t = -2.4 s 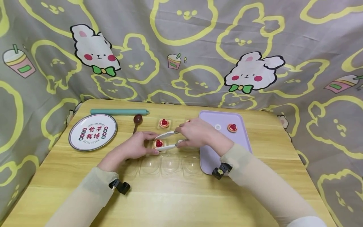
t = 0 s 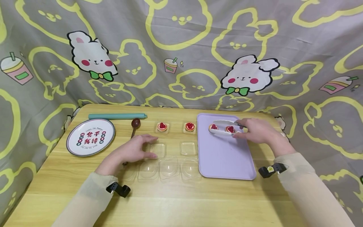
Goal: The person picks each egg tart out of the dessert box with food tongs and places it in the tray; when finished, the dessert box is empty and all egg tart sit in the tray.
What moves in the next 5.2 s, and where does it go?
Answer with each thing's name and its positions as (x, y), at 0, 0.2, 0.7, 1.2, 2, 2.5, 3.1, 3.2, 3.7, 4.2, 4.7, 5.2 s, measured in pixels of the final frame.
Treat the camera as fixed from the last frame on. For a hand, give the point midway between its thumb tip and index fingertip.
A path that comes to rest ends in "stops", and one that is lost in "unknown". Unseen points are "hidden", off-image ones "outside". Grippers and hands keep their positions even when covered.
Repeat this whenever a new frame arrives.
white food tongs: (227, 127) (228, 127) (223, 122) (216, 121) (209, 121) (203, 123) (201, 122) (201, 122) (201, 122) (208, 123) (220, 127) (227, 136)
egg tart with red topping: (189, 127) (189, 127) (189, 127) (189, 127) (189, 127) (189, 127) (189, 127) (189, 127) (189, 125) (196, 124) (206, 128) (214, 137)
left hand: (157, 147) (156, 146) (168, 134) (184, 125) (191, 124) stops
right hand: (236, 129) (237, 128) (229, 124) (223, 122) (216, 122) (210, 124) (207, 125) (207, 125) (208, 125) (215, 124) (229, 128) (236, 138)

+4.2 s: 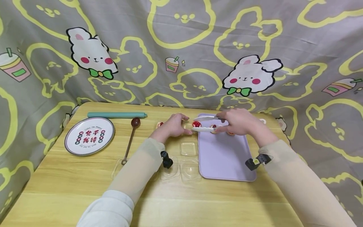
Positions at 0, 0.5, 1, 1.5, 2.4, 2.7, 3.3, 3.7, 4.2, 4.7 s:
white food tongs: (209, 123) (222, 128) (228, 137) (229, 140) (232, 138) (233, 137) (225, 132) (217, 129) (204, 124) (184, 120)
egg tart with red topping: (197, 125) (207, 129) (215, 138) (216, 140) stops
left hand: (191, 126) (191, 126) (191, 126) (191, 126) (191, 126) (190, 123) (167, 121) (162, 124) stops
right hand: (217, 124) (230, 129) (237, 139) (238, 141) (242, 140) (243, 139) (234, 133) (226, 130) (211, 124) (190, 120)

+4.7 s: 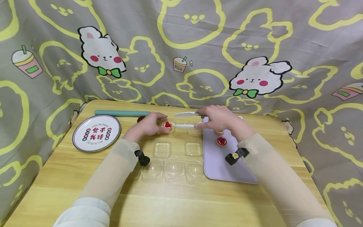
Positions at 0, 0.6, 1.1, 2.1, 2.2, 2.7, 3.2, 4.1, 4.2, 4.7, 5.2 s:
white food tongs: (191, 120) (180, 120) (180, 120) (179, 121) (179, 121) (178, 121) (179, 120) (210, 119) (215, 120) (233, 129) (248, 138)
egg tart with red topping: (168, 125) (168, 125) (168, 125) (168, 125) (168, 125) (167, 124) (169, 122) (196, 119) (201, 120) (219, 127) (232, 136)
right hand: (196, 120) (185, 121) (184, 121) (184, 122) (184, 122) (184, 122) (186, 121) (219, 122) (223, 122) (243, 131) (259, 141)

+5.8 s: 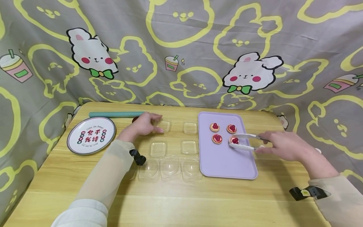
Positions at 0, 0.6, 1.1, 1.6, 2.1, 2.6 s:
white food tongs: (250, 143) (249, 142) (251, 140) (262, 136) stops
right hand: (258, 145) (258, 146) (261, 145) (272, 141) (275, 145) (271, 144)

